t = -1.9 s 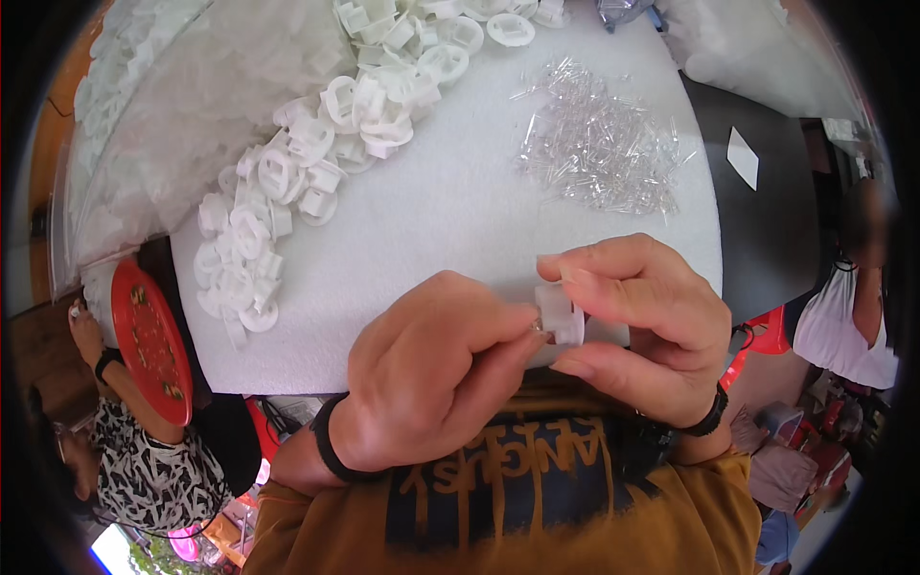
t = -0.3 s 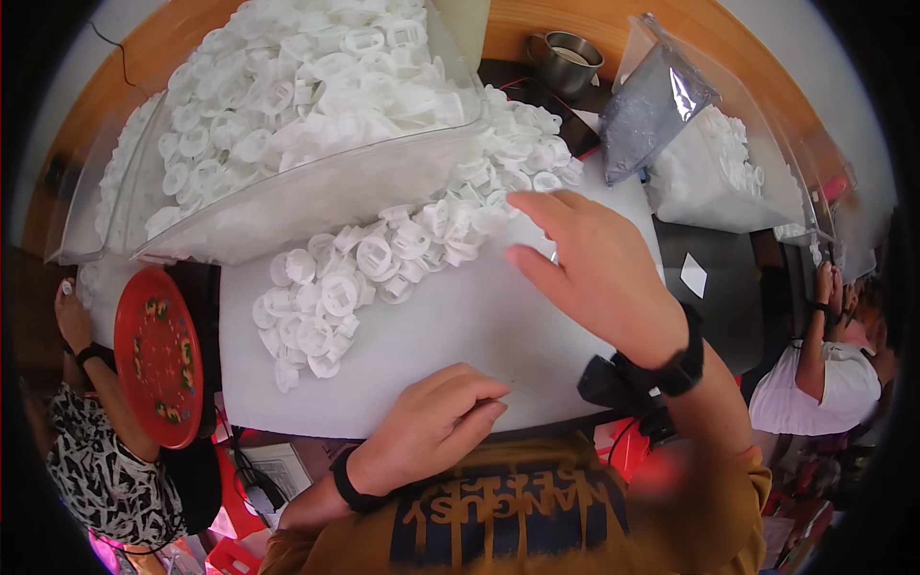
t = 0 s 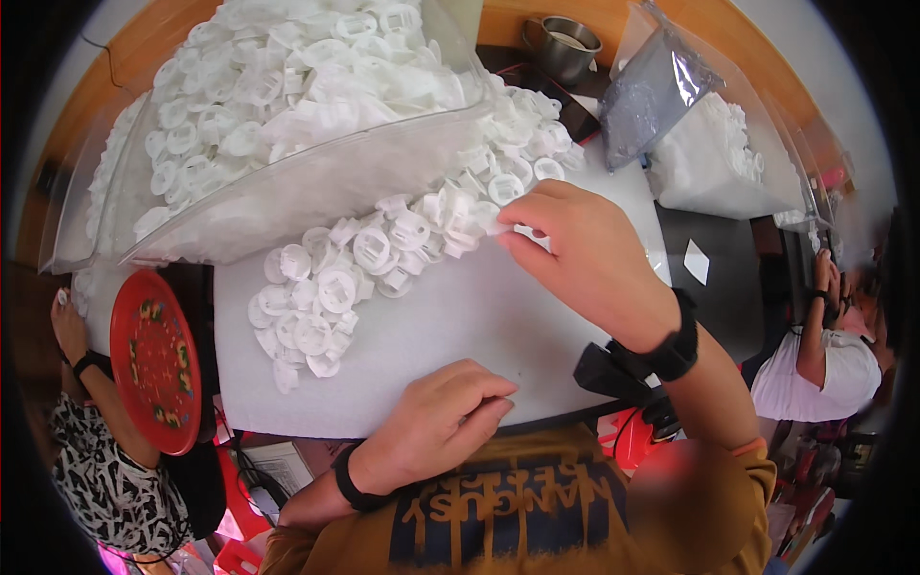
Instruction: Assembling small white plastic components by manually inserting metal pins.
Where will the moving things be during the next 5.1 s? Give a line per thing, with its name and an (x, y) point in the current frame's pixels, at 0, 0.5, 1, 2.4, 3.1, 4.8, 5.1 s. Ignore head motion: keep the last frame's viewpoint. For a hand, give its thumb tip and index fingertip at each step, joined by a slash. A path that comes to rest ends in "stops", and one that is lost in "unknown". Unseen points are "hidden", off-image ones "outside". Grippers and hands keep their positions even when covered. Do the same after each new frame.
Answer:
white plastic round housing: (492, 220) (640, 355) (656, 355) (591, 346) (600, 353) (588, 352) (572, 353)
clear LED with metal pins: hidden hidden hidden (569, 352) (576, 363) (583, 366) (572, 362)
left hand: (500, 402)/(511, 387) (496, 404)/(503, 379) (533, 220)/(537, 208) (541, 376)/(562, 349) (556, 378)/(572, 352) (555, 380)/(571, 360) (538, 377)/(566, 350)
right hand: (516, 239)/(518, 231) (648, 366)/(638, 356) (677, 362)/(652, 355) (618, 337)/(589, 316) (626, 352)/(596, 321) (610, 378)/(585, 317) (599, 372)/(571, 322)

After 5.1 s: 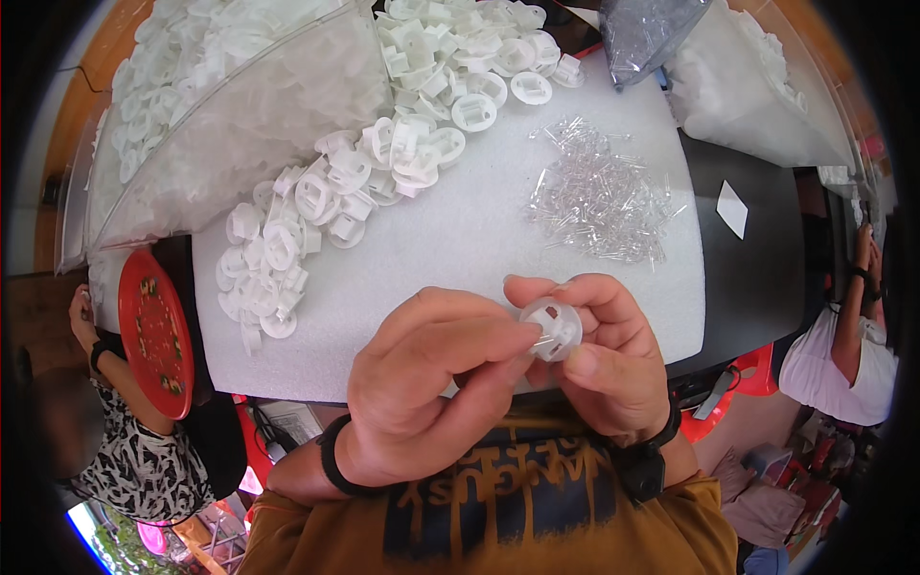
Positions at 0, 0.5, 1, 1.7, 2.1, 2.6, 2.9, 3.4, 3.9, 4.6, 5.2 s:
white plastic round housing: (551, 328) (551, 332) (557, 332) (556, 326) (554, 327) (552, 326) (553, 322) (566, 307) (577, 311) (573, 336) (617, 329)
clear LED with metal pins: (545, 342) hidden hidden hidden hidden (539, 346) (535, 339) (546, 328) (556, 335) (546, 350) (590, 340)
left hand: (503, 355)/(530, 328) (503, 364)/(540, 337) (507, 374)/(547, 349) (498, 363)/(533, 344) (499, 364)/(528, 346) (508, 365)/(519, 338) (506, 361)/(513, 337) (514, 346)/(527, 318) (515, 353)/(538, 330) (519, 356)/(531, 343) (560, 348)/(579, 339)
right hand: (585, 358)/(555, 284) (585, 342)/(566, 293) (593, 351)/(583, 304) (572, 366)/(578, 321) (576, 358)/(577, 310) (562, 367)/(565, 320) (569, 363)/(571, 309) (581, 344)/(584, 291) (579, 353)/(583, 312) (573, 379)/(583, 315) (604, 378)/(627, 309)

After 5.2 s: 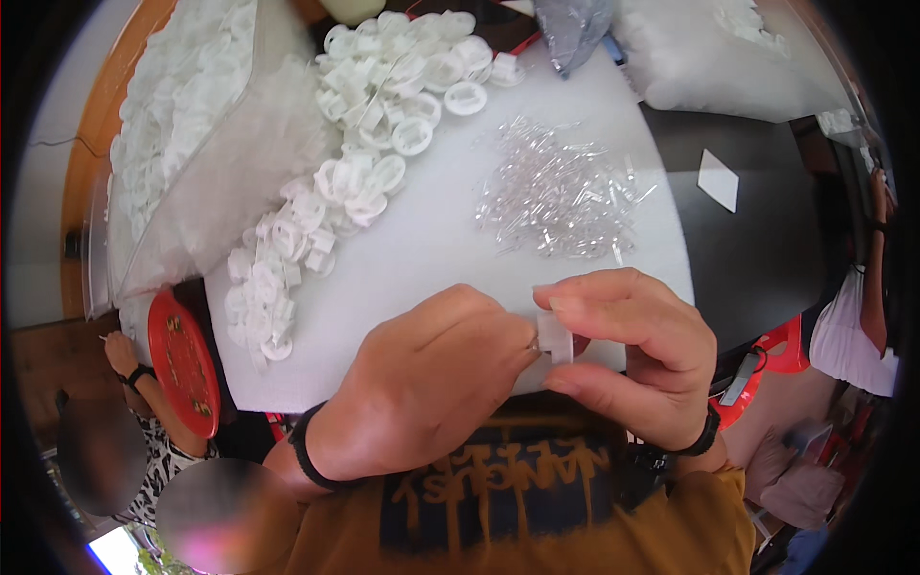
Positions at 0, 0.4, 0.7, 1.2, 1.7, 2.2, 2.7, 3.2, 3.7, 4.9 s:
white plastic round housing: (555, 335) (589, 324) (613, 313) (720, 251) hidden hidden hidden hidden hidden hidden
clear LED with metal pins: (535, 346) (552, 330) (567, 320) hidden hidden hidden hidden hidden hidden hidden
white plastic round housing: hidden hidden hidden hidden hidden (408, 107) (400, 116) (456, 203) (607, 295) (623, 308)
left hand: (506, 356)/(518, 346) (534, 337)/(556, 318) (561, 330)/(579, 309) (477, 366)/(480, 304) (431, 399)/(439, 383) (432, 431)/(444, 414) (429, 436)/(439, 420) (429, 405)/(437, 390) (494, 296)/(494, 257) (460, 211)/(456, 198)
right hand: (551, 385)/(557, 314) (577, 367)/(592, 289) (599, 353)/(611, 270) (670, 269)/(681, 207) (465, 155)/(489, 80) (420, 126)/(398, 100) (412, 122)/(394, 96) (445, 240)/(439, 180) (595, 319)/(599, 256) (631, 330)/(612, 263)

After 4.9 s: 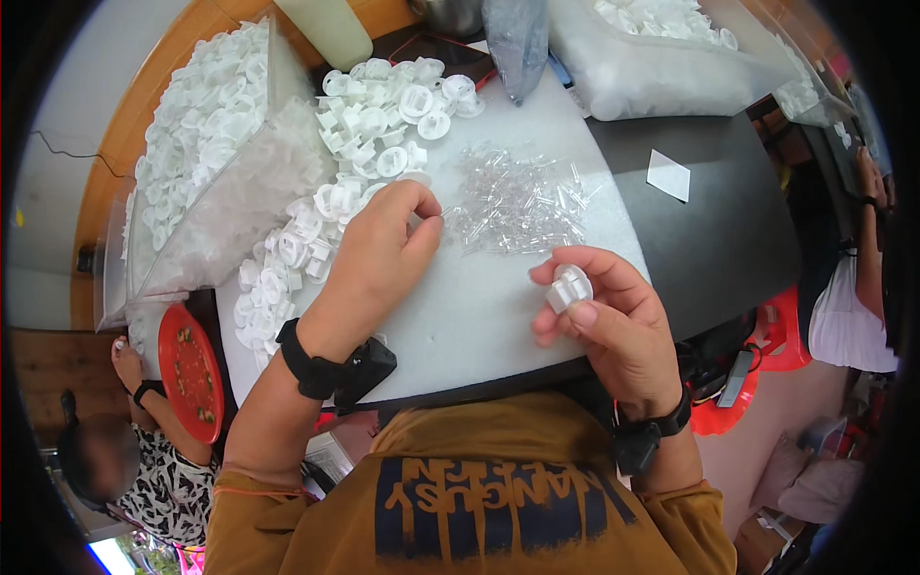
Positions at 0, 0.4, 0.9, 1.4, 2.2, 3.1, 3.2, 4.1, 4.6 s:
white plastic round housing: (569, 289) (508, 307) (470, 325) (449, 333) (451, 338) (442, 332) (441, 333) (449, 343) (447, 340)
clear LED with metal pins: hidden (427, 258) (435, 337) (426, 349) hidden (433, 347) stops
left hand: (433, 224)/(430, 214) (417, 270)/(417, 256) (414, 351)/(413, 328) (412, 363)/(409, 341) (423, 366)/(423, 336) (410, 353)/(407, 337) (411, 355)/(407, 339) stops
right hand: (577, 306)/(557, 253) (521, 316)/(489, 269) (496, 327)/(462, 284) (475, 345)/(457, 302) (477, 347)/(470, 315) (463, 356)/(460, 324) (462, 359)/(459, 327) (472, 352)/(463, 319) (467, 356)/(464, 320)

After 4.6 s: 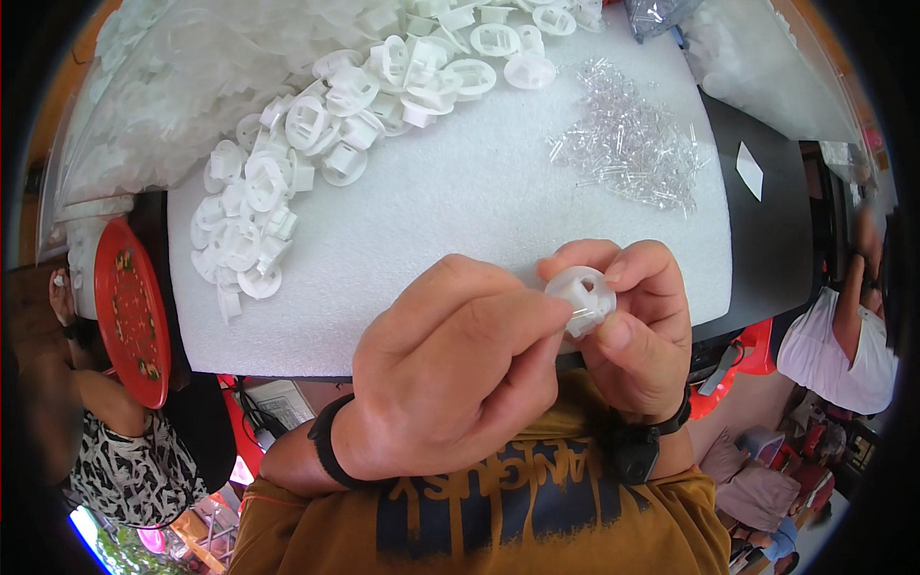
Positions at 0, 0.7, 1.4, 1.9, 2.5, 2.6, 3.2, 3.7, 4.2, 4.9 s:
white plastic round housing: (581, 300) (573, 295) (574, 291) (579, 299) (579, 287) (579, 288) (557, 320) (573, 325) (546, 315) hidden
clear LED with metal pins: (579, 312) (562, 322) (563, 317) (555, 322) (546, 307) (545, 308) (541, 334) (533, 324) hidden hidden
left hand: (521, 322)/(557, 303) (506, 329)/(542, 314) (512, 329)/(540, 312) (515, 339)/(528, 317) (522, 332)/(524, 289) (513, 331)/(522, 299) (510, 344)/(527, 329) (517, 329)/(534, 315) (488, 324)/(493, 312) (479, 296)/(486, 285)
right hand: (616, 328)/(609, 275) (592, 338)/(608, 294) (592, 332)/(613, 291) (576, 345)/(592, 319) (575, 344)/(587, 267) (572, 344)/(587, 270) (557, 365)/(564, 301) (554, 372)/(576, 291) (535, 357)/(539, 295) unknown

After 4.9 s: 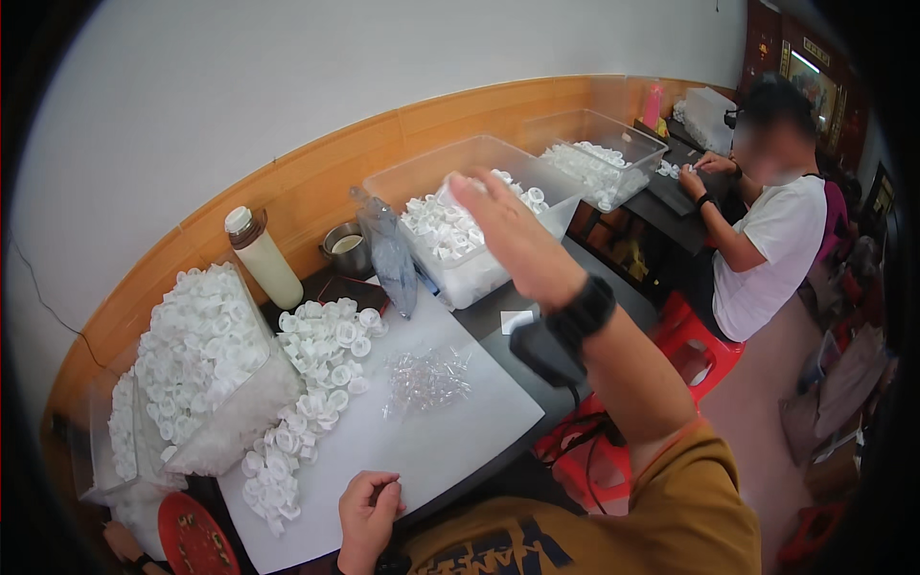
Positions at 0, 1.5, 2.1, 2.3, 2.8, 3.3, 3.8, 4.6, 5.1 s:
white plastic round housing: (276, 526) (276, 526) (276, 526) (276, 526) (274, 526) (276, 523) (418, 475) (442, 422) (441, 424)
right hand: (460, 186)/(464, 177) (842, 386)/(883, 244) (790, 306)/(790, 207) (758, 286)/(738, 212) (407, 483)/(394, 437) (407, 507)/(382, 491) (441, 489)/(419, 478) (459, 426)/(443, 412) (457, 426)/(431, 406)

